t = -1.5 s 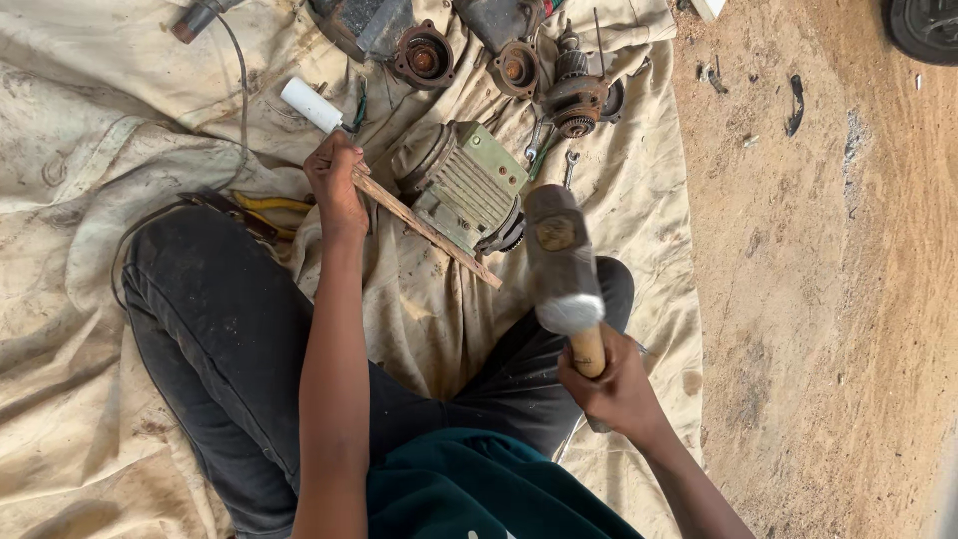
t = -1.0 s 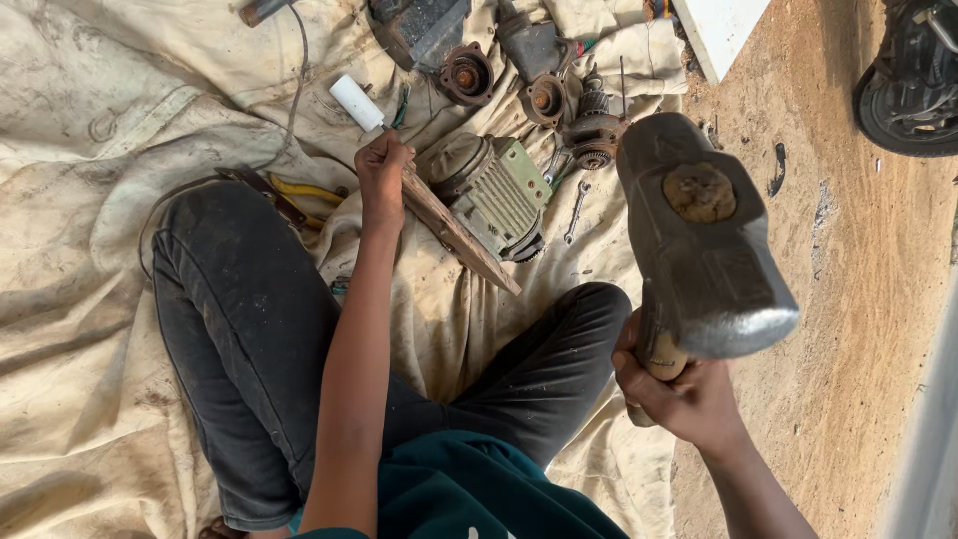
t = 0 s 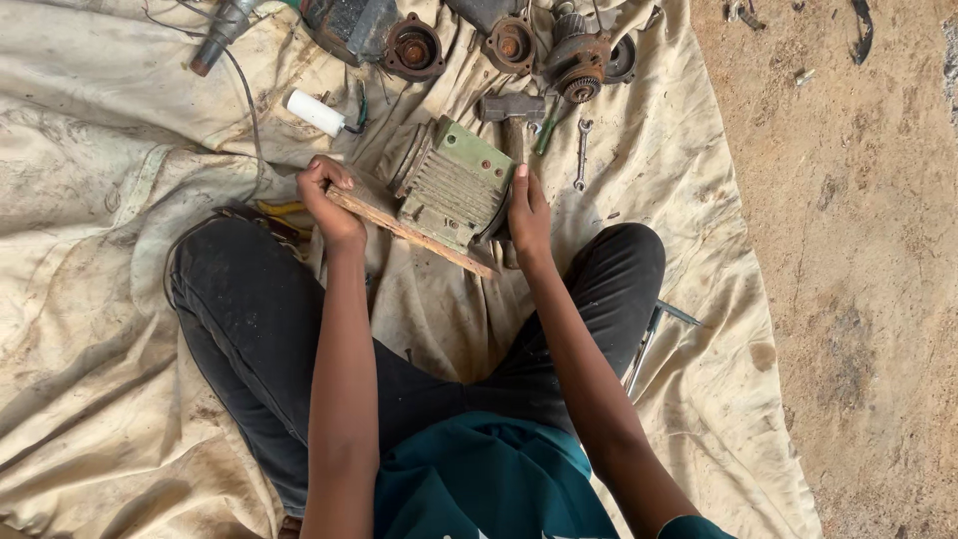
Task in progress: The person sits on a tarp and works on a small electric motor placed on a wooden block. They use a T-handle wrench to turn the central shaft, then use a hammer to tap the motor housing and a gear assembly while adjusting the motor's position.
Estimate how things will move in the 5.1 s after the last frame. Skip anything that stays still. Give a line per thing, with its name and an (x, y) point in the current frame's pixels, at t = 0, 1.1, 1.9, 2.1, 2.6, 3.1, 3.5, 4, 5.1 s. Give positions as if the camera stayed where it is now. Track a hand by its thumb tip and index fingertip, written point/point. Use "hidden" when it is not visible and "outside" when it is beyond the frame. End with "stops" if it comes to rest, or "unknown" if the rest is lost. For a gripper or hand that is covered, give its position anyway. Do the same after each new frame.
sledge hammer with wooden handle: (515, 150) (515, 150) (515, 150) (515, 150) (515, 150) (533, 143) (605, 209) (527, 291) (481, 329)
green finned electric motor on wooden base: (454, 189) (450, 195) (452, 218) (455, 213) (465, 205) (468, 212) (471, 211) (481, 209) (468, 210)
dark motor end cover with gear: (495, 219) (504, 224) (501, 234) (503, 229) (509, 223) (510, 231) (515, 228) (525, 221) (517, 227)
left hand: (309, 152)/(333, 175) (375, 152)/(360, 174) (483, 163)/(460, 158) (485, 156)/(464, 151) (494, 153)/(480, 143) (504, 175)/(492, 156) (491, 163)/(493, 157) (491, 150)/(502, 149) (488, 158)/(488, 154)
right hand: (518, 159)/(519, 159) (491, 216)/(533, 196) (530, 196)/(511, 195) (534, 195)/(516, 189) (532, 197)/(528, 177) (538, 172)/(547, 170) (611, 229)/(621, 248) (546, 337)/(570, 331) (493, 370)/(513, 339)

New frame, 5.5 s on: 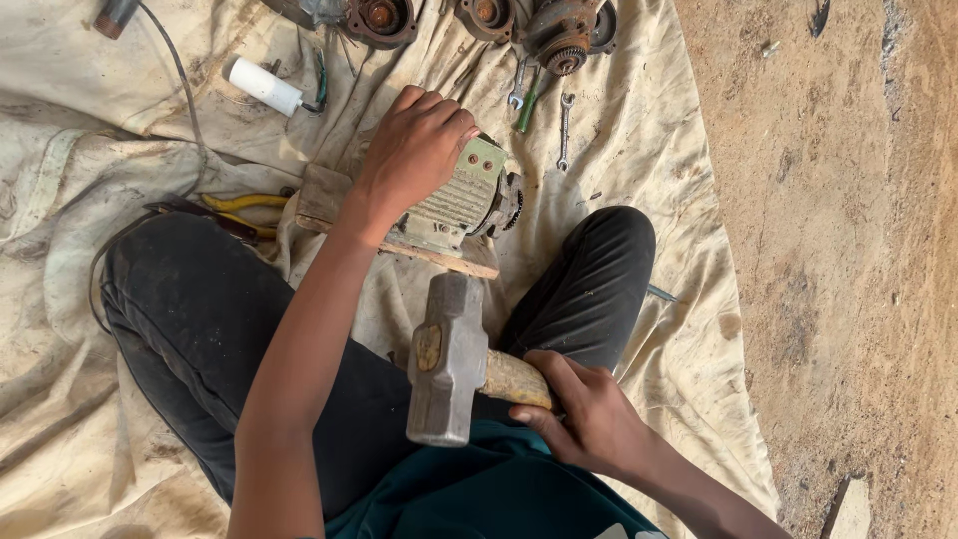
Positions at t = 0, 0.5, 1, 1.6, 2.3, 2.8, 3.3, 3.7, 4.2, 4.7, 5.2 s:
sledge hammer with wooden handle: (497, 374) (588, 292) (511, 123) (511, 123) (511, 123) (511, 123) (540, 138) (610, 299) (489, 371) (497, 344) (595, 297)
left hand: (467, 131)/(464, 128) (470, 139)/(461, 137) (469, 146)/(458, 143) (469, 144)/(459, 142) (476, 141)/(467, 129) (488, 135)/(464, 140) (483, 131)/(466, 132) (478, 125)/(465, 129) stops
right hand: (521, 415)/(533, 370) (581, 279)/(575, 297) (522, 148)/(488, 178) (506, 182)/(494, 174) (493, 214)/(503, 172) (504, 151)/(513, 163) (530, 153)/(530, 157) (605, 332)/(584, 326) (516, 412)/(517, 383) (512, 378)/(521, 370) (582, 275)/(573, 309)

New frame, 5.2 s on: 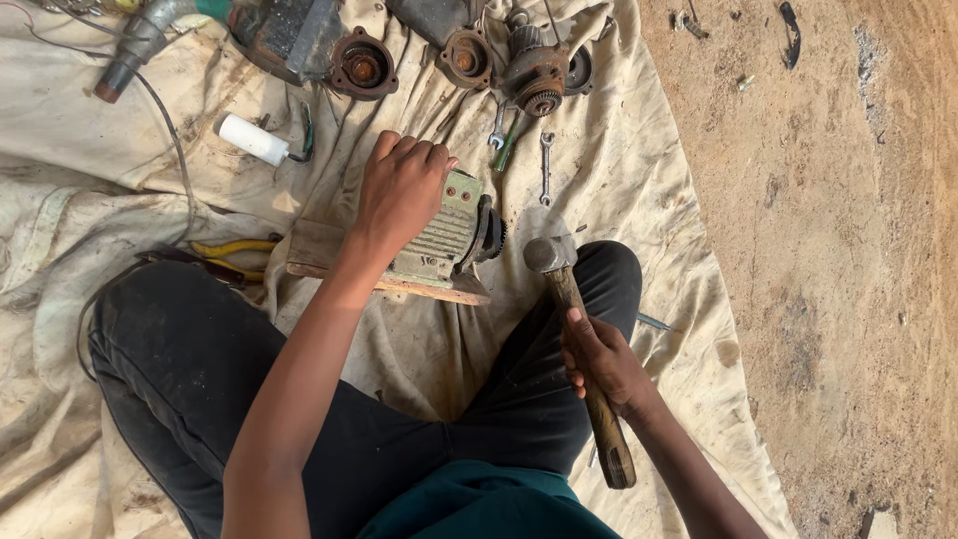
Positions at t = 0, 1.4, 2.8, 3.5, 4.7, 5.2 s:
sledge hammer with wooden handle: (578, 329) (505, 164) (506, 164) (598, 314) (494, 349) (604, 316)
right hand: (566, 307)/(560, 341) (496, 190)/(475, 204) (480, 179)/(505, 185) (584, 353)/(559, 340) (499, 357)/(504, 351) (586, 357)/(569, 352)

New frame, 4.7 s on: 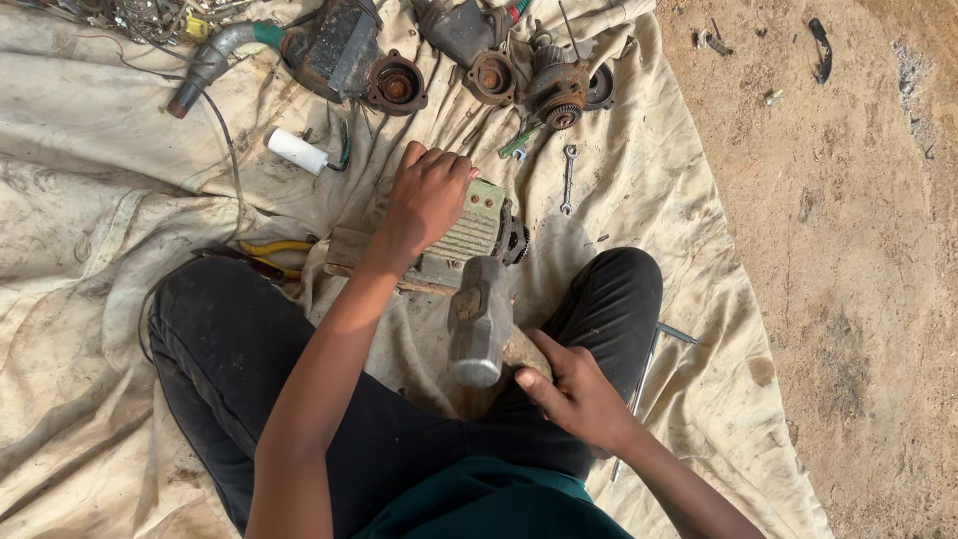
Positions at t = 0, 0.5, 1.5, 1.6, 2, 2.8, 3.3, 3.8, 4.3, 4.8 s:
sledge hammer with wooden handle: (512, 344) (618, 310) (547, 319) (552, 330) (614, 327) (554, 295) (601, 205) (601, 190) stops
right hand: (517, 354)/(523, 352) (601, 352)/(587, 351) (536, 348)/(540, 333) (539, 376)/(544, 344) (586, 323)/(589, 327) (542, 328)/(541, 315) (591, 227)/(601, 223) (514, 198)/(502, 200) (532, 227)/(531, 216) (500, 267)/(528, 238)

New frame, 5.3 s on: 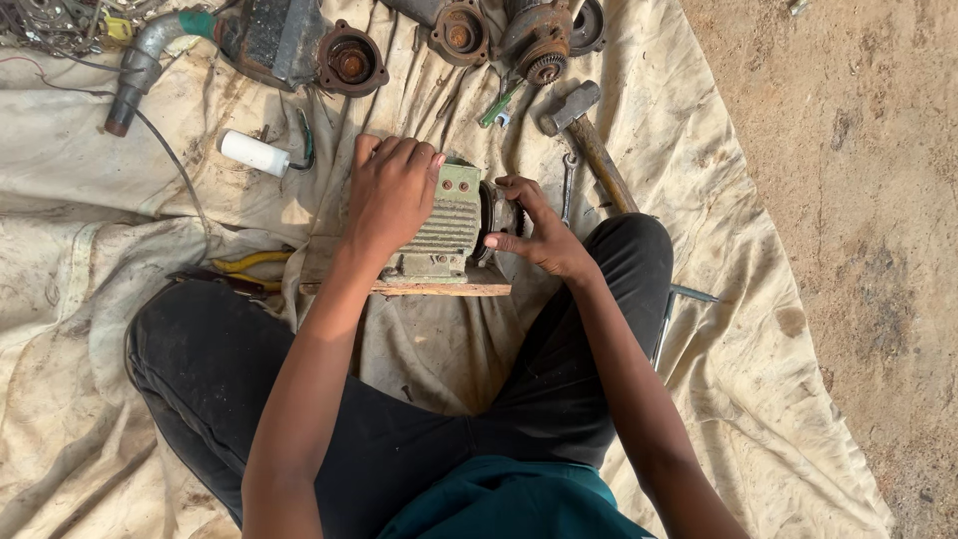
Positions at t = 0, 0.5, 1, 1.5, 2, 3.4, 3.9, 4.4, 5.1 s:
sledge hammer with wooden handle: (593, 150) (593, 150) (590, 148) (619, 256) (501, 350) (507, 326) (516, 323) (483, 357) (487, 342)
left hand: (440, 158)/(431, 161) (427, 162)/(415, 173) (427, 165)/(416, 174) (432, 163)/(421, 171) (424, 168)/(419, 169) (432, 155)/(426, 157) (431, 159)/(424, 162) (426, 161)/(420, 162) (419, 159)/(414, 162)
right hand: (487, 243)/(500, 199) (537, 187)/(558, 160) (582, 164)/(600, 150) (592, 266)/(585, 262) (466, 370)/(476, 333) (482, 314)/(493, 303) (483, 340)/(494, 316) (477, 373)/(478, 343) (461, 399)/(462, 364)

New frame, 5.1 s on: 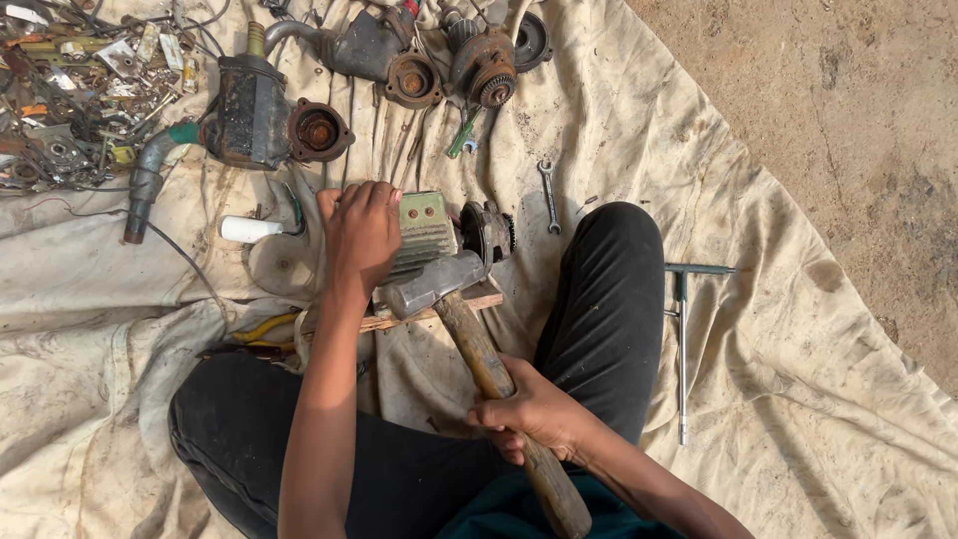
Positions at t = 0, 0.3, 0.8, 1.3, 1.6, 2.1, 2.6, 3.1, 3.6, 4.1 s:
sledge hammer with wooden handle: (482, 356) (474, 333) (420, 412) (471, 390) (494, 339) (446, 396) (611, 192) (696, 139) stops
right hand: (479, 418)/(479, 384) (490, 402)/(474, 373) (502, 486)/(452, 437) (519, 466)/(469, 406) (517, 417)/(494, 387) (509, 455)/(452, 405) (604, 222)/(620, 214) (488, 215)/(487, 195) (499, 263)/(496, 231) (516, 296)/(504, 263)

